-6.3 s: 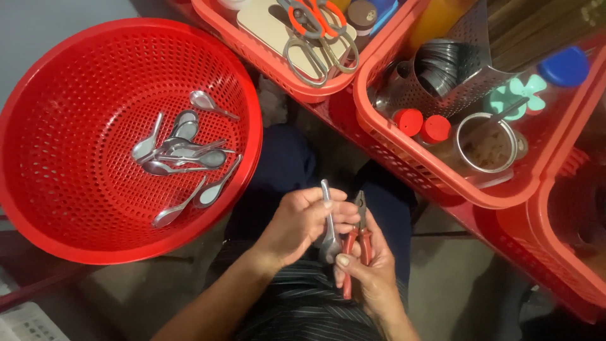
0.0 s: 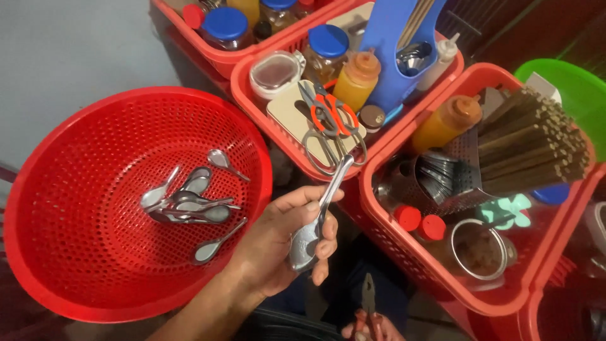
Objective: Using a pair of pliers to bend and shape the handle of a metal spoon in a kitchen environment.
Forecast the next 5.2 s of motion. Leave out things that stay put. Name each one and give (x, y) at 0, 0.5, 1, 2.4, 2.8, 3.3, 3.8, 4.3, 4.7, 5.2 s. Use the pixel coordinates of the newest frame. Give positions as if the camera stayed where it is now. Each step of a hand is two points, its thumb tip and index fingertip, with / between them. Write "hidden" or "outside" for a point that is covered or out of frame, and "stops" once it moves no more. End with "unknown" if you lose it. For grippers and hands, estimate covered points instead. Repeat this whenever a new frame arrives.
red-handled pliers: (368, 311) (374, 326) (363, 340) outside outside outside outside outside outside outside
metal soup spoon: (318, 218) (325, 241) (333, 297) (308, 304) (326, 309) outside outside (349, 338) (341, 328) (343, 304)
left hand: (321, 208)/(340, 197) (331, 231)/(340, 242) (343, 304)/(347, 307) (305, 319)/(328, 310) (326, 326)/(343, 315) outside outside outside/(355, 336) (337, 336)/(349, 330) (338, 316)/(349, 299)
right hand: (371, 326)/(358, 316) outside/(363, 330) outside outside outside outside outside/(382, 333) outside/(406, 337) outside outside/(365, 332)

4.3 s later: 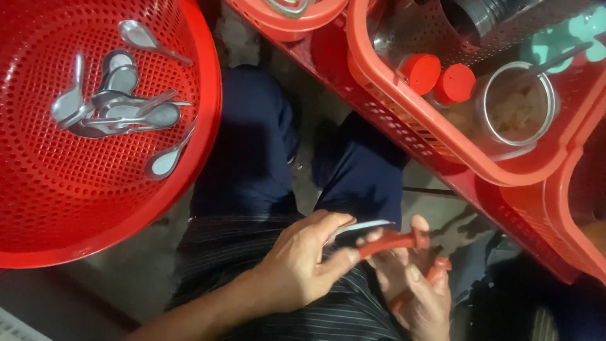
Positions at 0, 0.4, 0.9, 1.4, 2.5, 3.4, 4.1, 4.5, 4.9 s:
red-handled pliers: (426, 254) (414, 266) (375, 237) (363, 250) (358, 251) (353, 248) (366, 241) (369, 244) (386, 235)
metal soup spoon: (345, 230) (335, 222) (336, 200) (343, 212) (336, 213) (329, 214) (305, 196) (312, 201) (328, 211)
left hand: (351, 248)/(351, 226) (331, 231)/(345, 222) (331, 214)/(343, 194) (335, 221)/(348, 211) (329, 215)/(350, 198) (329, 227)/(339, 198) (310, 188)/(331, 193) (317, 193)/(334, 198) (322, 215)/(331, 217)
right hand: (409, 271)/(412, 222) (397, 289)/(397, 236) (363, 253)/(362, 219) (348, 256)/(347, 222) (347, 254)/(348, 230) (346, 257)/(352, 225) (358, 251)/(344, 263) (359, 255)/(348, 262) (377, 244)/(356, 228)

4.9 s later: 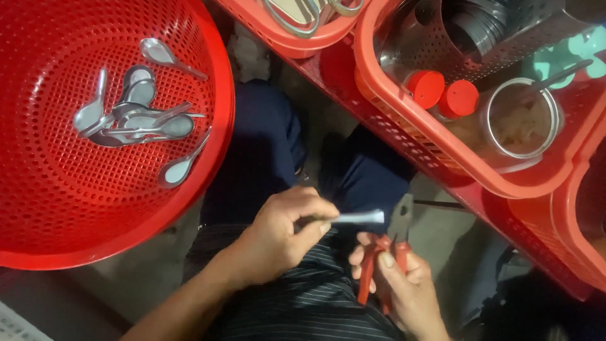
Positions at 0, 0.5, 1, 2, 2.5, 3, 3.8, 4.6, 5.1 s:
red-handled pliers: (391, 245) (401, 245) (379, 239) (376, 253) (406, 285) (429, 263) (426, 268) (352, 270) (349, 267)
metal soup spoon: (333, 219) (334, 231) (315, 220) (305, 203) (317, 209) (311, 284) (293, 261) (326, 227) (323, 234)
left hand: (328, 223)/(336, 226) (324, 226)/(340, 234) (313, 224)/(336, 205) (324, 153)/(331, 155) (338, 166)/(350, 164) (372, 291)/(358, 285) (343, 247)/(335, 245) (375, 171)/(366, 185) (373, 184)/(361, 199)
right hand: (382, 253)/(361, 237) (373, 251)/(368, 237) (341, 256)/(348, 239) (353, 261)/(352, 235) (387, 290)/(383, 284) (398, 261)/(397, 236) (411, 270)/(390, 234) (334, 272)/(330, 253) (331, 274)/(336, 263)

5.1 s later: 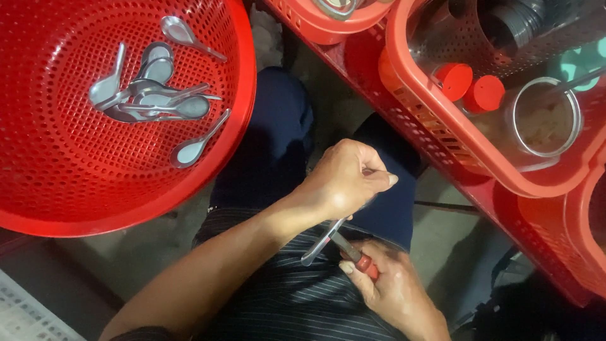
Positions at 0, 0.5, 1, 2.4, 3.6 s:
red-handled pliers: (360, 260) (361, 266) (410, 267) (394, 247) (393, 264)
metal soup spoon: (339, 224) (339, 231) (419, 209) (360, 189) (362, 195)
left hand: (393, 177)/(379, 191) (391, 197)/(369, 202) (410, 221)/(388, 240) (363, 204)/(388, 193) (360, 197)/(387, 194)
right hand: (342, 265)/(346, 255) (338, 270)/(349, 273) (424, 275)/(386, 296) (378, 255)/(365, 254) (375, 272)/(367, 256)

